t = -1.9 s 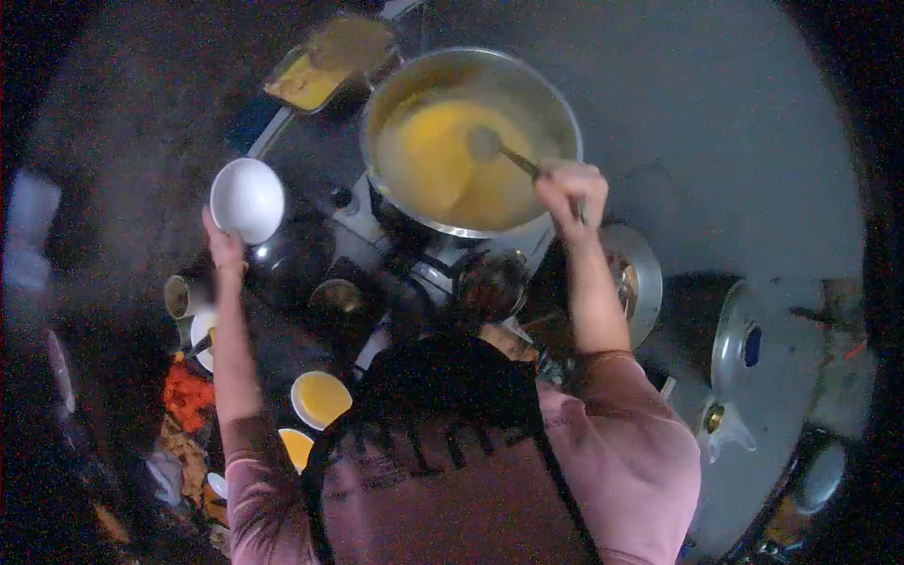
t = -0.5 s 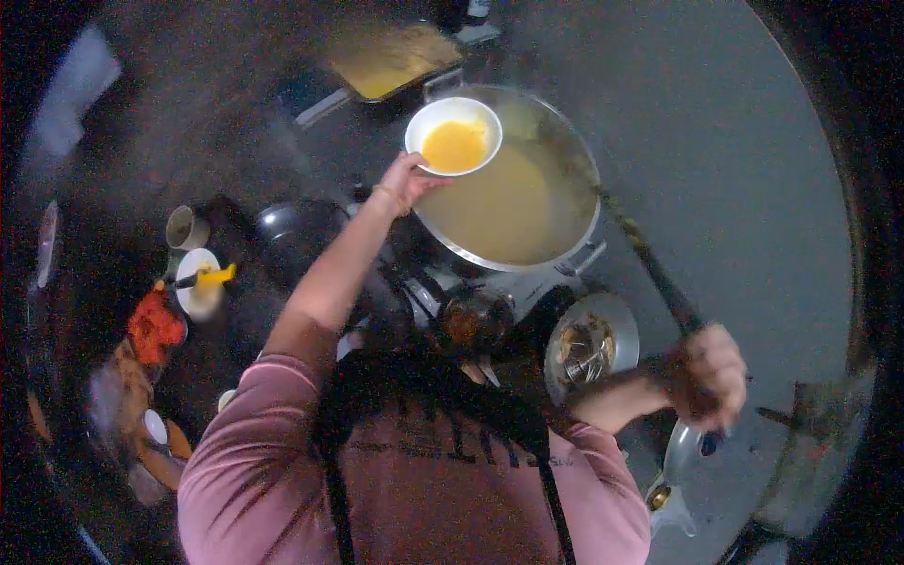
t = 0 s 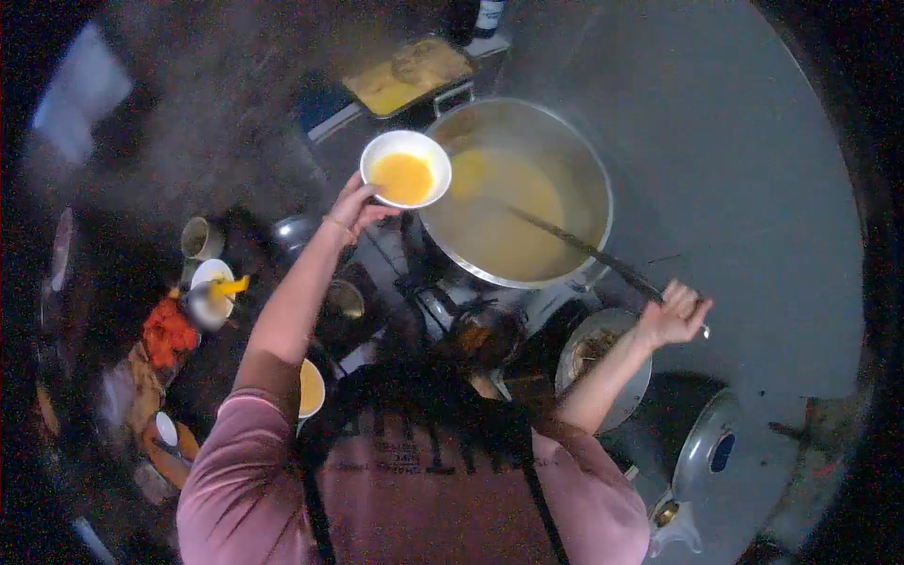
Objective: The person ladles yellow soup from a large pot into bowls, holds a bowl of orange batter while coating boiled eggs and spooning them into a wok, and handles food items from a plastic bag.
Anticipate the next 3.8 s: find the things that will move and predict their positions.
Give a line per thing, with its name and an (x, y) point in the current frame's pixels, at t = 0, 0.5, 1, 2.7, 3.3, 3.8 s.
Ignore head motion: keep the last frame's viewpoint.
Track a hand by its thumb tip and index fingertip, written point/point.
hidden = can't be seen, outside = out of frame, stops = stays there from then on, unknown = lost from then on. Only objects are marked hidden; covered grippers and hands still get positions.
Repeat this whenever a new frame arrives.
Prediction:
white soup bowl: (405, 168) (440, 170) (434, 143) (310, 251) (269, 335) (274, 348)
long metal ladle: (572, 242) (602, 237) (569, 220) (523, 199) (490, 197) (490, 197)
left hand: (380, 180)/(378, 162) (417, 177)/(409, 161) (409, 162)/(411, 145) (304, 280)/(295, 265) (280, 346)/(278, 339) (296, 343)/(295, 335)
right hand: (709, 295)/(686, 315) (765, 444)/(735, 436) (646, 273)/(640, 278) (542, 187)/(553, 193) (486, 206)/(502, 184) (539, 432)/(552, 423)

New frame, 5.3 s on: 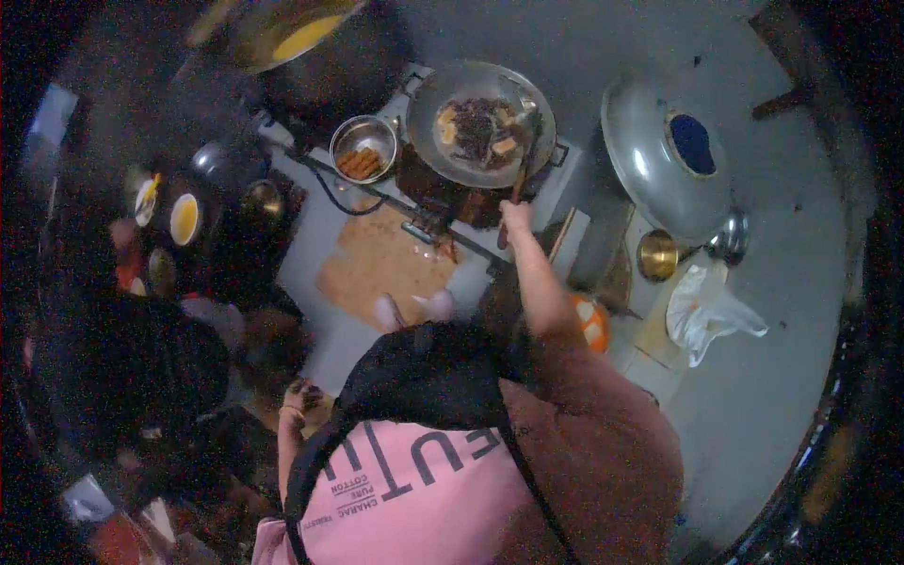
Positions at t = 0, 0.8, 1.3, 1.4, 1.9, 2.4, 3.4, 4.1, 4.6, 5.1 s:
wire skimmer with wooden handle: (527, 155) (466, 183) (508, 171) (502, 160) (474, 182) (479, 188) (474, 181) (532, 165) (480, 176) (480, 175)
batch of fried tofu pieces: (455, 129) (430, 149) (458, 147) (457, 144) (434, 159) (447, 153) (434, 162) (452, 161) (460, 152) (453, 133)
left hand: (308, 378)/(309, 376) (313, 410)/(324, 409) (324, 408)/(326, 405) (325, 410)/(327, 407) (332, 401)/(332, 399) stops
right hand: (503, 200)/(510, 200) (467, 246)/(474, 242) (496, 214)/(499, 218) (495, 204)/(498, 210) (486, 236)/(492, 241) (501, 252)/(504, 254) (489, 235)/(495, 240) (519, 208)/(524, 214) (477, 202)/(474, 206) (480, 201)/(485, 206)

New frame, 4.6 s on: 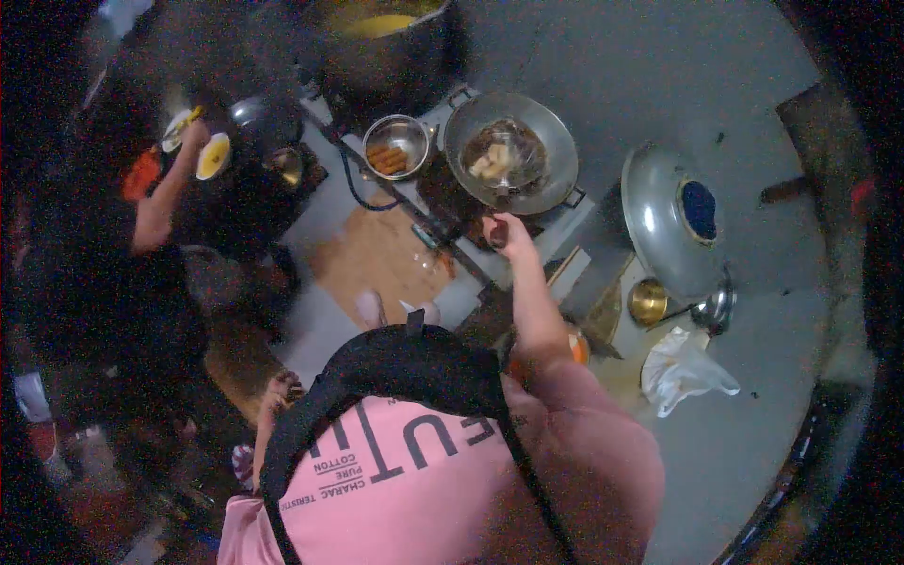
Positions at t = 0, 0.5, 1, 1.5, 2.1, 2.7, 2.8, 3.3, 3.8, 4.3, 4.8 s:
wire skimmer with wooden handle: (506, 186) (506, 186) (517, 183) (519, 171) (524, 176) (522, 191) (512, 198) (547, 158) (508, 197) (506, 179) (508, 191)
batch of fried tofu pieces: (493, 161) (491, 142) (518, 136) (523, 121) (518, 96) (519, 118) (512, 140) (552, 82) (506, 157) (504, 137) (506, 159)
left hand: (293, 372)/(294, 371) (297, 376)/(298, 372) (291, 363)/(291, 362) (294, 368)/(296, 367) (295, 360)/(295, 364) (300, 365)/(300, 363) (305, 368)/(304, 362) (294, 362)/(293, 356) (302, 371)/(299, 368) (305, 362)/(305, 357) (309, 354)/(309, 363)
right hand: (497, 210)/(493, 213) (499, 210)/(503, 216) (515, 218)/(509, 222) (513, 223)/(523, 235) (514, 229)/(507, 225) (512, 249)/(519, 264) (509, 248)/(521, 259) (529, 242)/(524, 236) (510, 253)/(505, 254) (514, 233)/(512, 237) (525, 225)/(520, 222)

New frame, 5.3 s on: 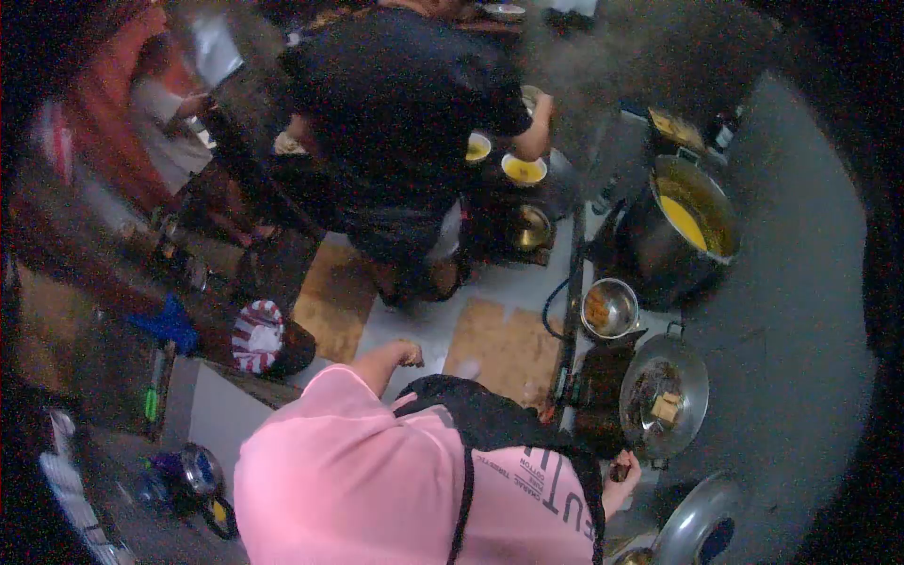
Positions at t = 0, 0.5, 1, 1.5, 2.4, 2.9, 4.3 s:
wire skimmer with wooden handle: (647, 425) (656, 435) (652, 436) (648, 433) (631, 391) (640, 429) (436, 127)
batch of fried tofu pieces: (667, 407) (672, 412) (671, 412) (666, 409) (652, 379) (659, 408) (419, 109)
left hand: (421, 364)/(414, 363) (414, 366)/(415, 366) (399, 370)/(405, 363) (418, 362)/(414, 365) (415, 313)/(410, 317) (417, 348)/(413, 352) (396, 413)/(399, 405)
right hand: (635, 451)/(631, 453) (634, 461)/(632, 466) (633, 456)/(629, 460) (628, 450)/(625, 453) (615, 424)/(613, 431) (619, 452)/(616, 460) (447, 172)/(448, 180)

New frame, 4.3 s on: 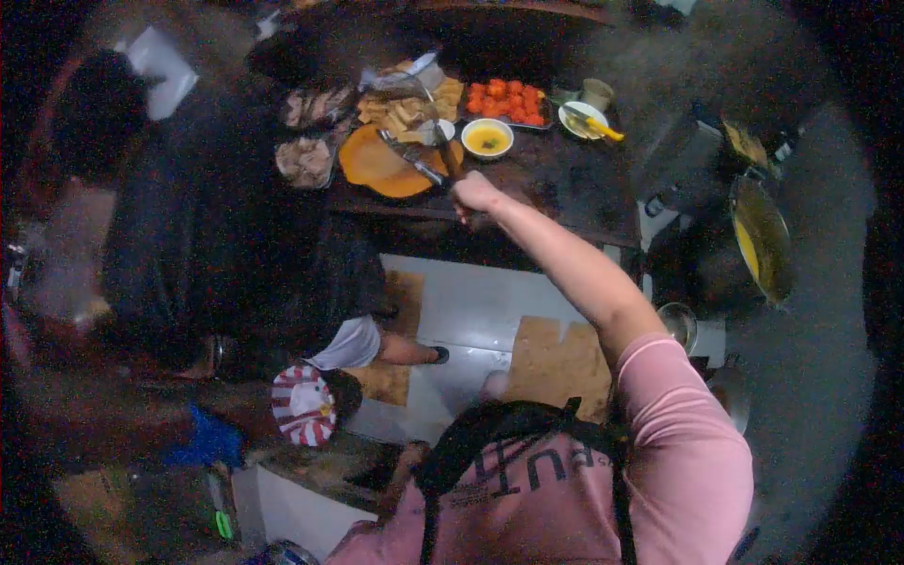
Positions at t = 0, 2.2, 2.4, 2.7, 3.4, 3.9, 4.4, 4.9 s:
wire skimmer with wooden handle: (438, 133) outside outside outside outside outside outside hidden
left hand: (425, 449)/(425, 439) (619, 555)/(612, 551) (626, 559)/(619, 556) (629, 560)/(624, 554) (634, 550)/(630, 546) (631, 549)/(627, 544) outside outside/(617, 563)
right hand: (453, 189)/(456, 199) outside outside outside outside outside outside outside

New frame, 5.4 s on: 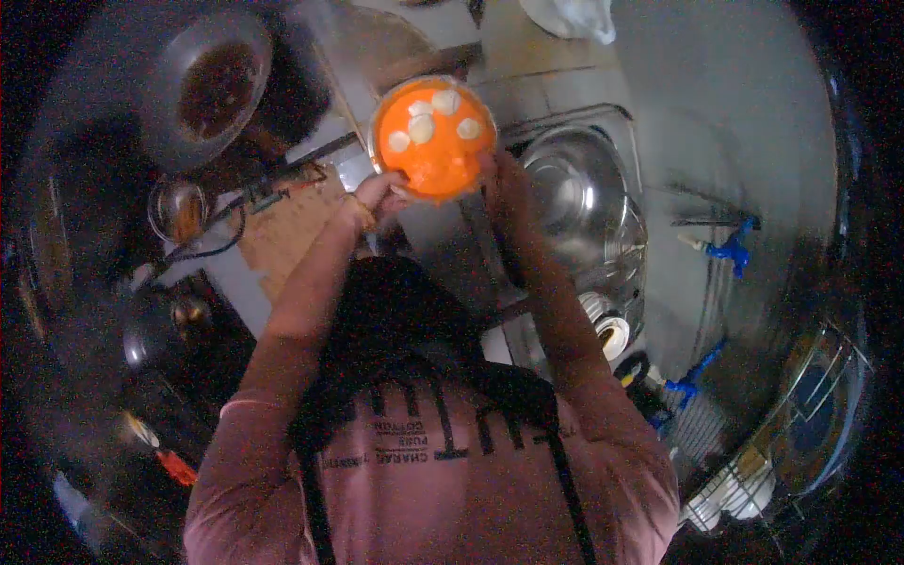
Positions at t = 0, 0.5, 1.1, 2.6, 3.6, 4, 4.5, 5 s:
metal bowl of orange batter: (434, 138) (428, 154) (309, 139) (235, 113) (231, 114) (233, 103) (235, 96) (234, 91)
metal spoon: (473, 160) (472, 174) (326, 129) (285, 50) (250, 66) (253, 82) (265, 60) (235, 77)
peeled boiled egg: (449, 167) (445, 183) (315, 132) (265, 65) hidden hidden hidden hidden
peeled boiled egg: (468, 129) (464, 141) (332, 103) (242, 85) (242, 84) (250, 79) (266, 73) (241, 93)
left hand: (407, 173)/(412, 168) (404, 198)/(406, 188) (307, 186)/(313, 175) (244, 142)/(242, 133) (237, 149)/(236, 135) (234, 141)/(236, 127) (232, 130)/(236, 119) (230, 128)/(235, 116)
right hand: (490, 155)/(490, 149) (485, 178)/(485, 171) (355, 124)/(349, 122) (317, 20)/(311, 27) (271, 60)/(270, 59) (263, 91)/(255, 85) (261, 47)/(269, 51) (232, 70)/(242, 67)

